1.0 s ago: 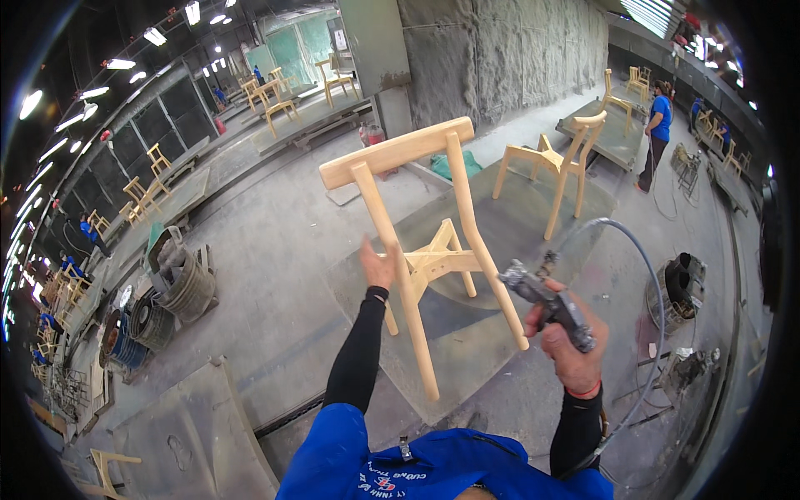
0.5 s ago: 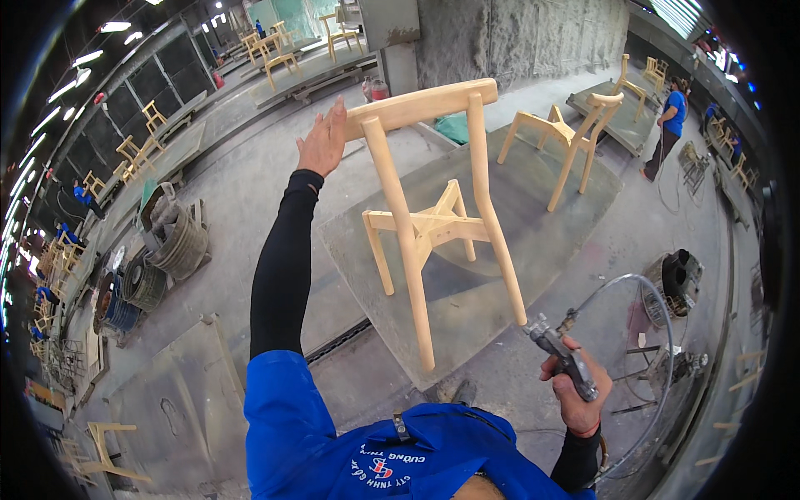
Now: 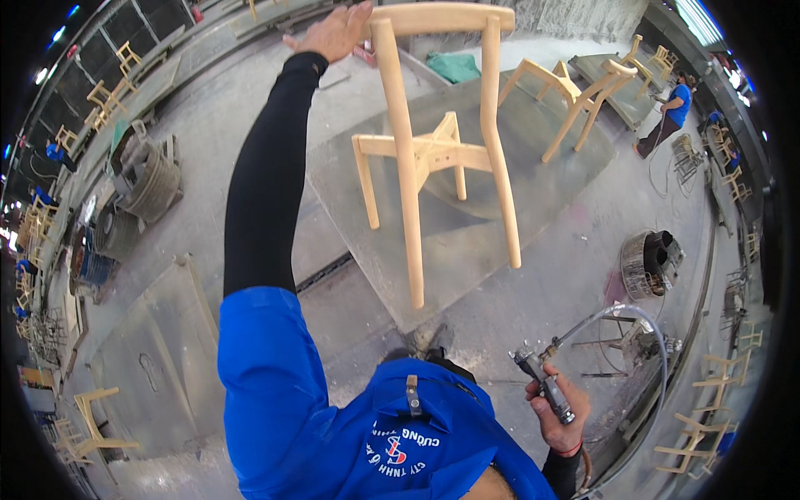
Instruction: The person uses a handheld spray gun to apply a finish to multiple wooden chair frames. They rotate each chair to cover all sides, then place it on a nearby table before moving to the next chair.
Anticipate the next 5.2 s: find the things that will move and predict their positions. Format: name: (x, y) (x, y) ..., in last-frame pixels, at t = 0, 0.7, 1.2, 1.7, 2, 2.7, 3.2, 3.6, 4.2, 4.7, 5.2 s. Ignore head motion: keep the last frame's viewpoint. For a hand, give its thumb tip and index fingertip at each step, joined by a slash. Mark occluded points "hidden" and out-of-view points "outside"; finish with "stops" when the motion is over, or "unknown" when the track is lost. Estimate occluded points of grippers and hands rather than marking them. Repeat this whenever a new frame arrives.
light wooden chair frame: (438, 150) (441, 146) (443, 142) (438, 140) (442, 143) (449, 140) (459, 140) (467, 141) (486, 141) (479, 141) (485, 139)
metal spray gun with hose: (544, 382) (476, 427) (460, 379) (536, 320) (585, 292) (591, 349) (634, 292) (674, 228) (605, 210) (558, 195) (584, 197)
left hand: (365, 14)/(349, 8) (374, 5)/(367, 5) (372, 14)/outside (377, 13)/outside (379, 3)/(367, 3) outside/(339, 1) outside/(316, 6) (343, 2)/(322, 11) outside/(342, 0) outside outside
right hand: (530, 401)/(545, 368) (462, 440)/(481, 414) (446, 394)/(465, 365) (508, 340)/(550, 305) (568, 305)/(595, 277) (585, 355)/(591, 340) (636, 293)/(626, 291) (687, 234)/(662, 224) (605, 208)/(598, 205) (557, 194)/(552, 194) (584, 196)/(575, 191)

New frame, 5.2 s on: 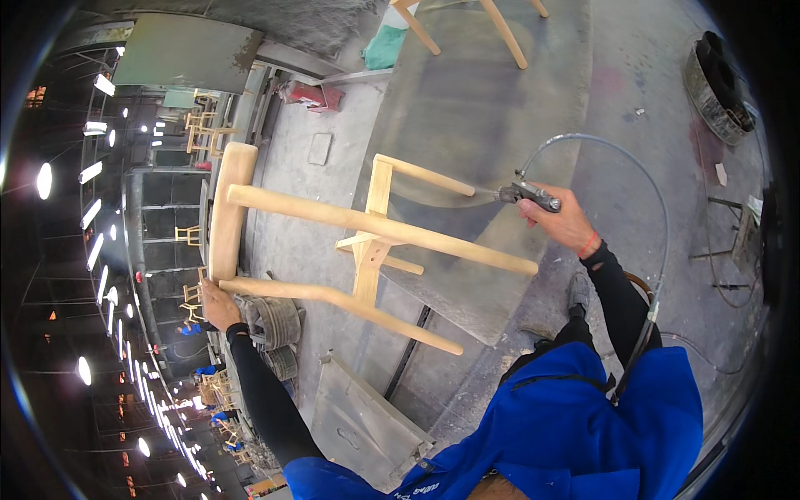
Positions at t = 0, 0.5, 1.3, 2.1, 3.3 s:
light wooden chair frame: (370, 245) (369, 242) (349, 236) (394, 182) (381, 183)
metal spray gun with hose: (529, 195) (556, 201) (618, 270) (636, 241) (591, 244)
left hand: (205, 280)/(204, 280) (207, 278)/(208, 276) (234, 269)/(233, 292) (313, 204)/(297, 208) (486, 343)/(487, 343)
right hand: (521, 205)/(516, 191) (554, 213)/(546, 193) (613, 277)/(610, 261) (637, 258)/(625, 229) (586, 255)/(579, 239)

